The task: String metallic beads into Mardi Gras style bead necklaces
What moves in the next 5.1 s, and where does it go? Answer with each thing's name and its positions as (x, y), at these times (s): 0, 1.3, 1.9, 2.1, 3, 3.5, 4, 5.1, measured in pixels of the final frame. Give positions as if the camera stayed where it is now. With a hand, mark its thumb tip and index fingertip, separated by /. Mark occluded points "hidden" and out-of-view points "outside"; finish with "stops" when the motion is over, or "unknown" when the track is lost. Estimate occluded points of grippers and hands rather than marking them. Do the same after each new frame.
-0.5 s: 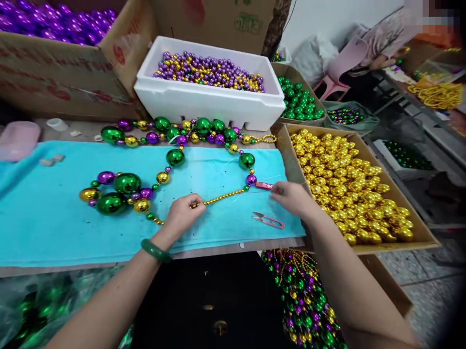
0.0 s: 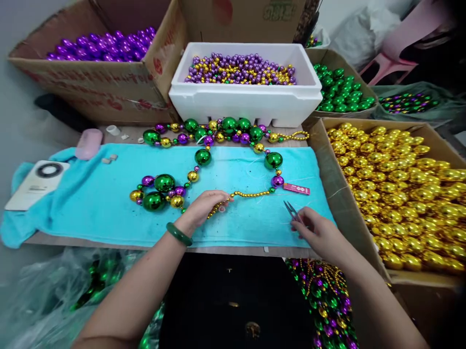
pink thread snips: (297, 216) (234, 211) (238, 215) (246, 214) stops
thin white thread: hidden (293, 220) (293, 220) (294, 220) (301, 216) (263, 210) (260, 196) (291, 204)
left hand: (230, 198)/(233, 202) (225, 203)/(229, 205) (217, 196)/(220, 193) (218, 197)/(220, 194) (225, 193)/(226, 188) (234, 200)/(237, 198) (238, 193)/(242, 194) (237, 175)/(235, 179)
right hand: (290, 224)/(295, 226) (229, 208)/(228, 212) (239, 217)/(238, 210) (268, 203)/(264, 199) (307, 213)/(305, 216) (272, 215)/(268, 217) (268, 201)/(262, 200) (339, 226)/(341, 235)

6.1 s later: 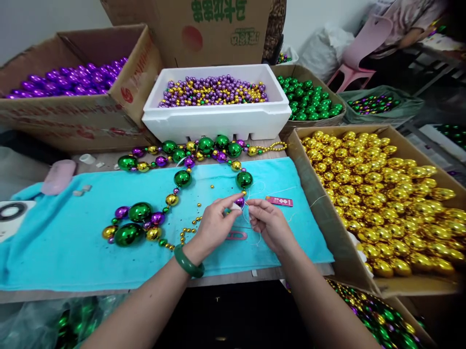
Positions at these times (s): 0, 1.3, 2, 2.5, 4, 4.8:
thin white thread: (247, 207) (243, 208) (242, 209) (243, 208) (240, 209) (237, 213)
left hand: (239, 211)/(243, 195) (243, 209)/(246, 211) (242, 209)/(242, 212) (243, 210)/(243, 213) (239, 209)/(239, 213) (237, 209)/(236, 214)

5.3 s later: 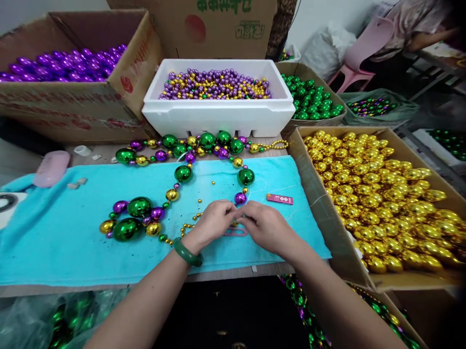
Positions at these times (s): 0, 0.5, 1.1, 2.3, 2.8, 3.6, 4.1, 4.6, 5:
thin white thread: (240, 212) (237, 206) (241, 211) (237, 206) (236, 205) (244, 201) (245, 203) (247, 204) (252, 206)
left hand: (241, 214)/(239, 220) (235, 205)/(234, 209) (236, 207)/(236, 211) (236, 208)/(238, 207) (237, 207)/(240, 206) (239, 208)/(239, 211) (239, 208)/(240, 212) (242, 210)/(244, 214) (243, 214)/(244, 219)
right hand: (242, 218)/(236, 221) (240, 213)/(239, 218) (244, 208)/(243, 211) (236, 205)/(240, 212) (237, 205)/(243, 212) (249, 196)/(266, 210) (251, 197)/(267, 212) (253, 201)/(268, 214) (263, 193)/(278, 209)

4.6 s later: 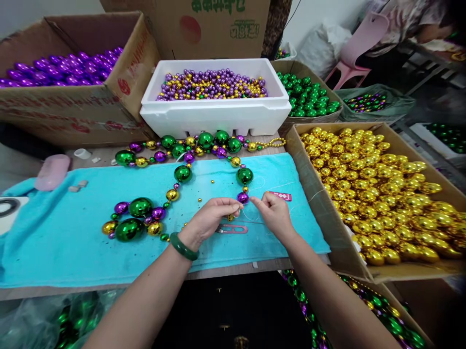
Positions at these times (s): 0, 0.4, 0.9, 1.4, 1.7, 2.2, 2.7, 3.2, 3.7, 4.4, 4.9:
thin white thread: (246, 202) (251, 203) (240, 202) (241, 206) (245, 205) (244, 205) (243, 206) (244, 207) (247, 207) (257, 205) (256, 204)
left hand: (241, 207)/(243, 211) (242, 211)/(243, 216) (240, 203)/(242, 206) (243, 205)/(246, 209) (245, 208)/(246, 209) (246, 208)/(245, 211) (241, 206)/(242, 209) (245, 209)/(243, 215) (243, 211)/(246, 212) (244, 209)/(249, 210) (251, 208)/(252, 212)
right hand: (251, 198)/(267, 210) (261, 190)/(276, 205) (244, 202)/(251, 213) (245, 209)/(239, 203) (249, 203)/(245, 206) (246, 203)/(245, 206) (243, 206)/(242, 200) (246, 207)/(247, 212) (250, 205)/(249, 212) (272, 197)/(270, 191) (268, 209)/(263, 197)

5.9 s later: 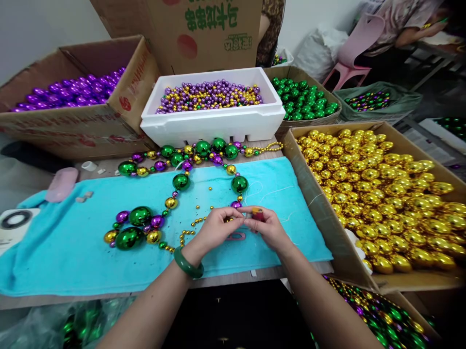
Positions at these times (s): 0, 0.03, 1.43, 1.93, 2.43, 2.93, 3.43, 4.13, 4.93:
thin white thread: (243, 216) (243, 216) (243, 208) (244, 214) (243, 210) (244, 206) (246, 204) (246, 209) (248, 212)
left hand: (249, 220)/(246, 224) (249, 219)/(246, 224) (237, 208)/(238, 211) (244, 216)/(246, 220) (239, 210)/(241, 213) (236, 208)/(236, 210) (237, 208)/(237, 210) (241, 210)/(241, 213) (247, 216)/(245, 221)
right hand: (244, 222)/(239, 211) (243, 221)/(240, 213) (250, 214)/(246, 214) (244, 216)/(244, 214) (244, 212)/(247, 212) (251, 215)/(247, 216) (256, 208)/(248, 225) (253, 206)/(249, 227) (252, 206)/(251, 227)

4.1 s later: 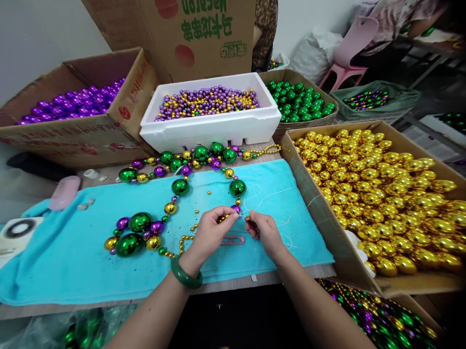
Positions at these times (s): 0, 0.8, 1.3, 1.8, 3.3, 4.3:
pink lighter: (253, 225) (253, 224) (252, 223) (253, 222) (269, 213) (269, 213)
thin white thread: (243, 213) (245, 216) (244, 214) (245, 214) (240, 215) (254, 198)
left hand: (238, 214)/(239, 217) (244, 220)/(242, 225) (240, 217)/(240, 220) (241, 217)/(240, 221) (240, 216)/(240, 219) (223, 210)/(223, 213)
right hand: (250, 209)/(247, 231) (249, 210)/(249, 231) (250, 210)/(249, 230) (250, 209)/(248, 229) (241, 215)/(241, 215) (277, 188)/(278, 190)

